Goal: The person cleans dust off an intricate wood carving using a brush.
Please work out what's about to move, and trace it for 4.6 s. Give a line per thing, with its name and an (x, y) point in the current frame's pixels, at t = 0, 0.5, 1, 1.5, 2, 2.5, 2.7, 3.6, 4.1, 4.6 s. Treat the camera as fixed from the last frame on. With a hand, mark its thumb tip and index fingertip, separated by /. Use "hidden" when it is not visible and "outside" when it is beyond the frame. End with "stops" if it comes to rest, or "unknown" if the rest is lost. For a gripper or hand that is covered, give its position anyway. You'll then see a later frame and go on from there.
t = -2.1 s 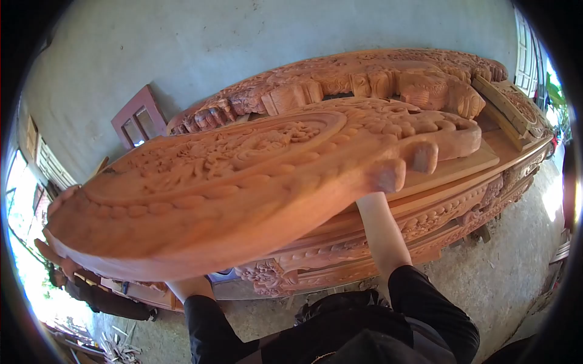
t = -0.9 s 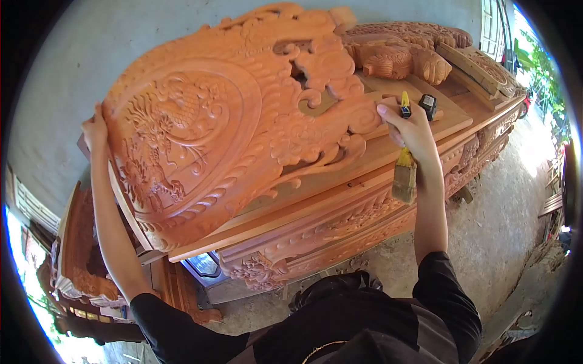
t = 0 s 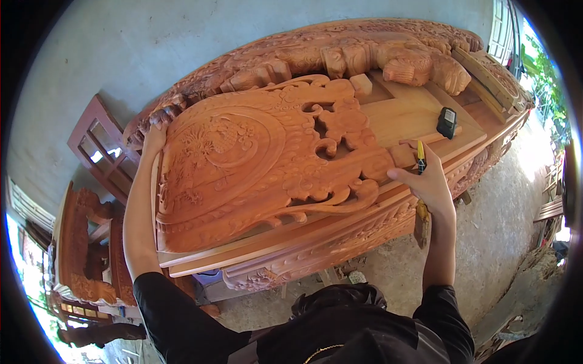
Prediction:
carved wooden dragon panel: (269, 159) (267, 161) (267, 163) (257, 164) (260, 157) (261, 147) (273, 134) stops
yellow-handled paintbrush: (422, 202) (422, 201) (420, 199) (417, 197) (413, 194) (411, 198) (429, 204) (538, 226) (541, 178) (534, 135)
left hand: (167, 121)/(156, 125) (169, 126)/(158, 127) (173, 131)/(164, 139) (148, 249)/(141, 209) (170, 253)/(139, 208) (164, 243)/(133, 217) (156, 246)/(133, 235) (490, 159)/(476, 153) (507, 117)/(503, 117) (504, 96)/(491, 87)
right hand: (392, 166)/(401, 147) (389, 170)/(401, 142) (389, 166)/(401, 137) (399, 160)/(412, 139) (395, 153)/(406, 137) (395, 154)/(404, 141) (430, 157)/(425, 155) (547, 201)/(543, 203) (547, 159)/(543, 161) (536, 118)/(533, 120)

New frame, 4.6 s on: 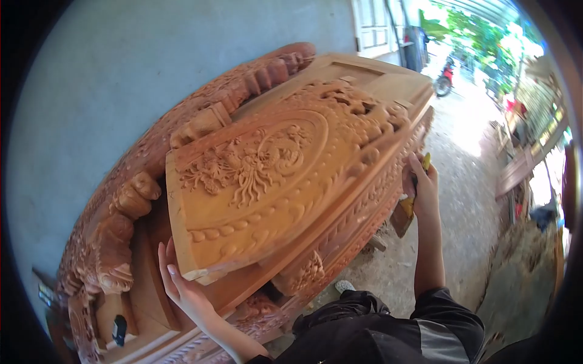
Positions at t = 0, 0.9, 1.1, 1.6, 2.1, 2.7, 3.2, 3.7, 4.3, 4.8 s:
carved wooden dragon panel: (282, 164) (292, 157) (294, 156) (301, 155) (293, 159) (271, 237) (282, 339) (290, 342) (300, 344) (306, 333)
yellow-handled paintbrush: (409, 202) (417, 150) (420, 149) (424, 149) (399, 161) (366, 184) (355, 267) (357, 274) (352, 269) (350, 255)
left hand: (166, 267)/(161, 245) (177, 172)/(186, 181) (189, 177)/(189, 184) (186, 180)/(183, 180) (174, 187)/(163, 185) outside outside outside outside outside
right hand: (414, 154)/(407, 162) (407, 121)/(400, 133) (403, 121)/(401, 133) (406, 118)/(403, 131) (392, 126)/(385, 130) (347, 157)/(339, 153) (325, 261)/(315, 255) (329, 261)/(319, 251) (325, 257)/(318, 249) (318, 244)/(311, 241)

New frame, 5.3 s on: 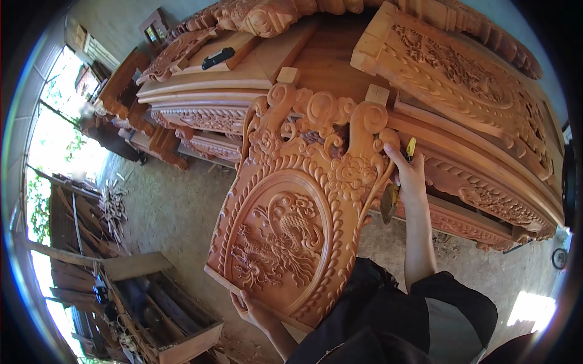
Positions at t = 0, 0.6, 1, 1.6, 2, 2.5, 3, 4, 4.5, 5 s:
carved wooden dragon panel: (299, 205) (305, 201) (308, 204) (308, 208) (312, 207) (316, 206) (311, 204) (314, 202) stops
yellow-handled paintbrush: (394, 189) (374, 222) (364, 255) (373, 221) (373, 218) (359, 248) (356, 252) (377, 225) (384, 223) (396, 238)
left hand: (241, 292)/(233, 288) (252, 288)/(247, 282) (255, 283)/(252, 277) (251, 282)/(255, 277) (243, 279)/(253, 272) (229, 272)/(254, 268) (216, 228)/(237, 221) (240, 216)/(243, 222) (85, 240)/(79, 209) unknown
right hand: (386, 145)/(386, 139) (369, 182)/(368, 184) (353, 213)/(360, 221) (355, 205)/(360, 208) (356, 203)/(361, 209) (354, 206)/(359, 219) (355, 205)/(358, 219) (362, 211)/(372, 209) (367, 210)/(380, 206) (378, 208)/(408, 206)

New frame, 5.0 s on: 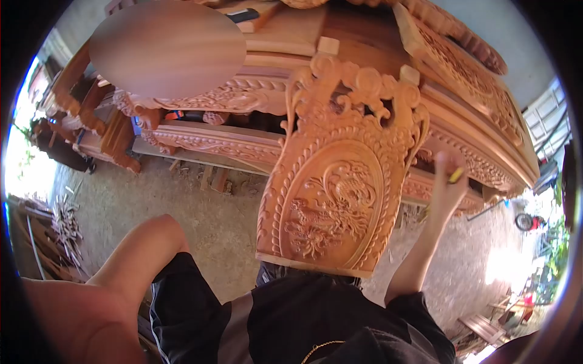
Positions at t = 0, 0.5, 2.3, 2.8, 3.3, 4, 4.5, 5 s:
yellow-handled paintbrush: (454, 177) (536, 244) hidden hidden hidden (459, 162) (432, 117) (424, 107)

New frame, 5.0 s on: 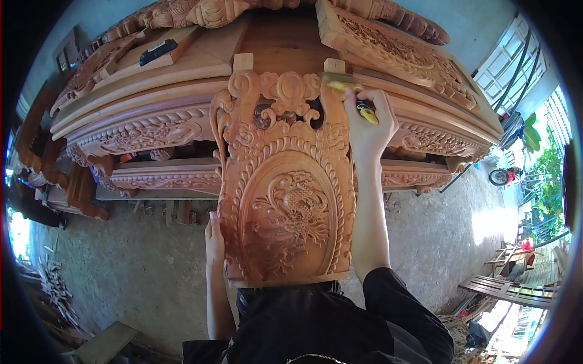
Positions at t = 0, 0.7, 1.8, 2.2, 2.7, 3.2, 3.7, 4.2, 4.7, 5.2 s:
yellow-handled paintbrush: (353, 96) (347, 86) (345, 89) (350, 83) (342, 76) (344, 73) (306, 79) (258, 79) (252, 76) (217, 70)
right hand: (349, 93)/(361, 100) (355, 82)/(365, 91) (356, 85)/(366, 93) (355, 77)/(364, 85) (346, 64)/(357, 72) (350, 58)/(361, 70) (300, 70)/(315, 77) (260, 70)/(271, 79) (249, 63)/(262, 70) (209, 60)/(219, 58)

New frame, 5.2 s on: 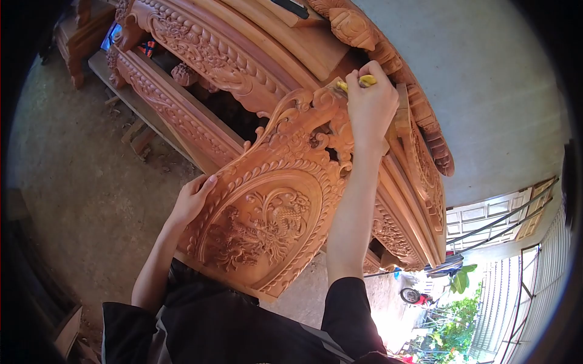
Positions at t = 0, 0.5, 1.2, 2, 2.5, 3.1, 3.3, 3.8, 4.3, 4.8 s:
yellow-handled paintbrush: (349, 85) (346, 82) (343, 89) (340, 113) (340, 119) (343, 128) (321, 140) (313, 153) (305, 154) (299, 153)
right hand: (351, 73)/(359, 80) (347, 70)/(354, 78) (345, 72)/(355, 79) (342, 91)/(347, 106) (357, 89)/(351, 111) (353, 107)/(343, 128) (341, 112)/(333, 134) (333, 125)/(327, 147) (323, 127)/(317, 145) (298, 150)/(306, 153)

